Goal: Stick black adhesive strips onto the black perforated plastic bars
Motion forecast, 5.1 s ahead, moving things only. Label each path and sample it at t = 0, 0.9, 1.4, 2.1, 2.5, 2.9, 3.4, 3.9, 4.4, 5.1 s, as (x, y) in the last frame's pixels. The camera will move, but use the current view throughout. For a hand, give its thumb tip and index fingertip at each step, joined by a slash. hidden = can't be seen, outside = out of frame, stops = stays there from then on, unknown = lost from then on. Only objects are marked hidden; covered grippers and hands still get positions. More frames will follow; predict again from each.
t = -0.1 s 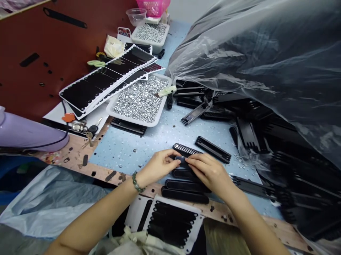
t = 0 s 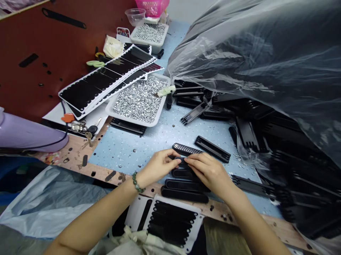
white backing sheet with black strips: (173, 224) (173, 224) (173, 224) (172, 226) (171, 231) (173, 230) (170, 224) (173, 230) (176, 226) (176, 226)
black perforated plastic bar: (188, 162) (190, 163) (195, 162) (192, 164) stops
black adhesive strip: (186, 161) (190, 162) (195, 162) (192, 164) stops
black adhesive strip: hidden hidden hidden (179, 228) (176, 226) (194, 223) (181, 218) (239, 237) (225, 164) (183, 146)
left hand: (181, 161)/(181, 159) (180, 163)/(184, 162) (182, 161)/(183, 158) (157, 224)/(156, 214) (160, 227)/(162, 231) (156, 215)/(156, 222) (163, 225)/(171, 209) (150, 228)/(162, 215) (159, 152)/(166, 141) (177, 150)/(182, 146)
right hand: (191, 165)/(185, 160) (202, 163)/(199, 164) (214, 202)/(206, 192) (174, 237)/(164, 231) (170, 231)/(165, 225) (205, 223)/(200, 222) (181, 228)/(176, 226) (259, 242)/(254, 238) (213, 166)/(214, 161) (178, 148)/(177, 147)

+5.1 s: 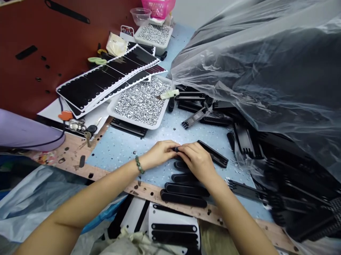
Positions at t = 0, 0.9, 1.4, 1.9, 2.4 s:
black perforated plastic bar: (184, 151) (187, 156) (188, 157) (189, 155) (191, 162)
black perforated plastic bar: (185, 166) (185, 166) (185, 166) (185, 166) (195, 170)
black perforated plastic bar: (188, 178) (188, 178) (188, 178) (188, 178) (196, 179)
black perforated plastic bar: (184, 199) (184, 199) (184, 199) (184, 199) (185, 190)
black adhesive strip: (185, 166) (185, 166) (185, 166) (185, 166) (195, 170)
black adhesive strip: (184, 149) (188, 155) (189, 156) (190, 155) (192, 163)
left hand: (178, 154)/(183, 149) (182, 153)/(183, 151) (182, 153)/(182, 151) (189, 158)/(185, 145) (192, 198)/(199, 161)
right hand: (180, 152)/(178, 151) (199, 158)/(198, 157) (198, 158)/(201, 156) (204, 157)/(197, 154) (221, 181)/(217, 164)

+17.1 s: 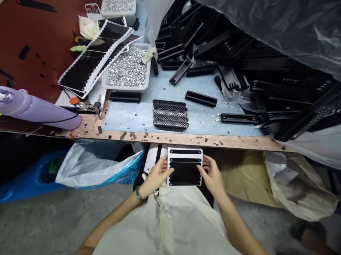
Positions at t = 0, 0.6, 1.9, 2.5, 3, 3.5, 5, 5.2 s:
white backing sheet with black strips: (185, 167) (179, 162) (181, 160) stops
black adhesive strip: (185, 152) (183, 154) (167, 123) (167, 124) (171, 125) (171, 125) (173, 128) (173, 128)
black adhesive strip: (185, 160) hidden (185, 157) (185, 157) (185, 157) (185, 157) (177, 116) (169, 116)
left hand: (172, 168)/(169, 157) (178, 159)/(179, 160) (157, 123)/(159, 120) (157, 123)/(159, 121) (157, 123)/(160, 122) (158, 122)/(160, 123) (148, 124)/(151, 119) (154, 117)/(157, 113)
right hand: (202, 165)/(205, 157) (186, 155)/(180, 151) (160, 123)/(158, 122) (160, 124)/(158, 123) (180, 122)/(179, 123) (179, 121)/(181, 121) (171, 117)/(171, 113) (165, 117)/(164, 114)

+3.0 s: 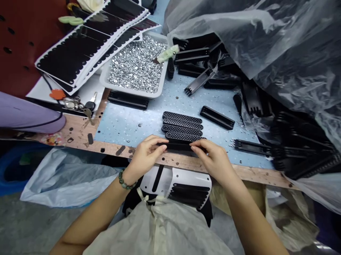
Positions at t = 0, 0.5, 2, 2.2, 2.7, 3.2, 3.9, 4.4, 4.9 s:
black perforated plastic bar: (180, 147) (179, 146) (180, 147) (180, 147) (180, 147) (180, 147) (180, 147) (180, 147) (189, 143)
black adhesive strip: (180, 145) (179, 146) (180, 147) (180, 147) (180, 147) (180, 147) (180, 147) (180, 147) (189, 143)
black adhesive strip: (191, 187) (191, 187) (192, 141) (179, 136) (178, 135) (179, 135) (185, 138) (186, 138) (186, 135)
left hand: (166, 146)/(169, 143) (168, 145)/(169, 144) (155, 146)/(159, 138) (163, 136)/(166, 130) (167, 136)/(172, 130) (172, 133)/(175, 133) (174, 134)/(175, 133) (154, 183)/(158, 180) (192, 150)/(196, 134)
right hand: (194, 148)/(191, 148) (192, 146)/(195, 147) (187, 143)/(187, 139) (176, 138)/(175, 134) (174, 136)/(173, 133) (176, 137)/(178, 134) (195, 137)/(200, 135) (222, 169)/(220, 166) (200, 149)/(199, 137)

